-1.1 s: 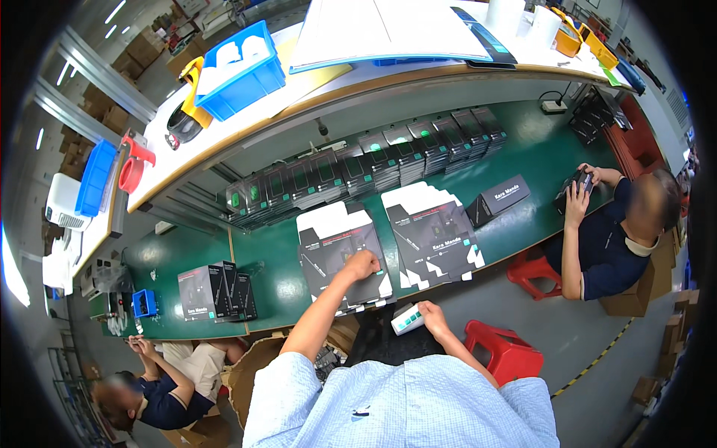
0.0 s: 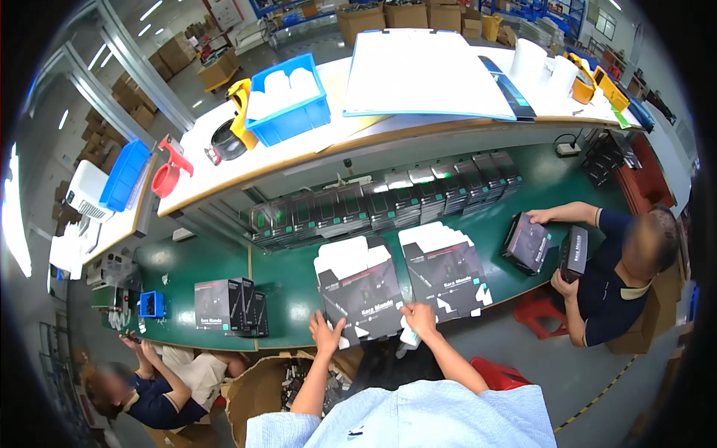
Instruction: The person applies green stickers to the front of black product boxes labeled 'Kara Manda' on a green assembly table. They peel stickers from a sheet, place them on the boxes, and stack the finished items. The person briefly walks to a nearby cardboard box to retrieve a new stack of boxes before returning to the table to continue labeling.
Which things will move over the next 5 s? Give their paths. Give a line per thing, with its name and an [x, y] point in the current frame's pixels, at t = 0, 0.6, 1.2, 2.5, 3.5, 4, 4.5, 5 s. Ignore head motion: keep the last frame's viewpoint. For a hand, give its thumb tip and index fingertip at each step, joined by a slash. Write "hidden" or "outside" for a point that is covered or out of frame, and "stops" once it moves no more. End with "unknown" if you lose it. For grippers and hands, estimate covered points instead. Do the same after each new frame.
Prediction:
white sheet of green stickers: [409, 337] [460, 330] [508, 325] [445, 343] [352, 338] [385, 328] [445, 339] [461, 346]
flat unfolded black product box: [361, 292] [436, 274] stops
stack of assembled black product boxes: [527, 242] [527, 242] [527, 242] [363, 297] [281, 300] [274, 296] stops
left hand: [342, 321]/[315, 311] [338, 314]/[314, 308] [465, 317]/[451, 306] [342, 315]/[322, 303] [273, 321]/[285, 324] [382, 330]/[372, 314] [441, 344]/[436, 332] [451, 352]/[448, 340]
right hand: [402, 308]/[406, 308] [467, 295]/[471, 293] [524, 294]/[520, 294] [409, 316]/[412, 314] [324, 301]/[333, 317] [386, 293]/[386, 304] [458, 324]/[452, 322] [465, 339]/[463, 337]

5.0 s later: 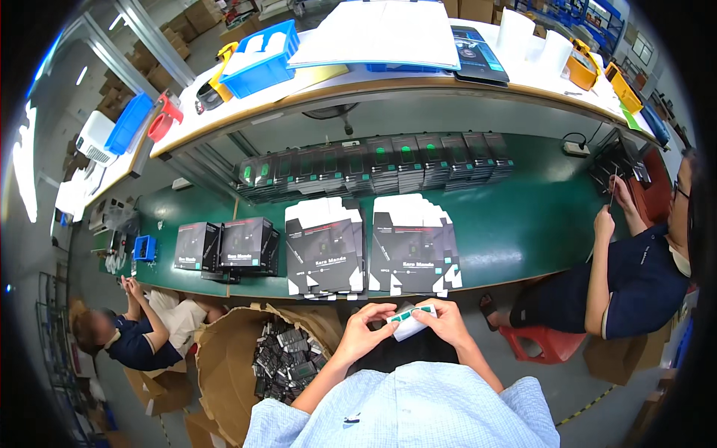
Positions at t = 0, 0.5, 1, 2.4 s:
white sheet of green stickers: [409, 321] [390, 322] [363, 310] [362, 303]
left hand: [395, 324]/[395, 311] [374, 319]/[374, 313] [350, 305]/[349, 299] [348, 297]/[350, 292]
right hand: [415, 315]/[413, 312] [395, 314]/[396, 311] [370, 301]/[371, 301] [368, 296]/[369, 296]

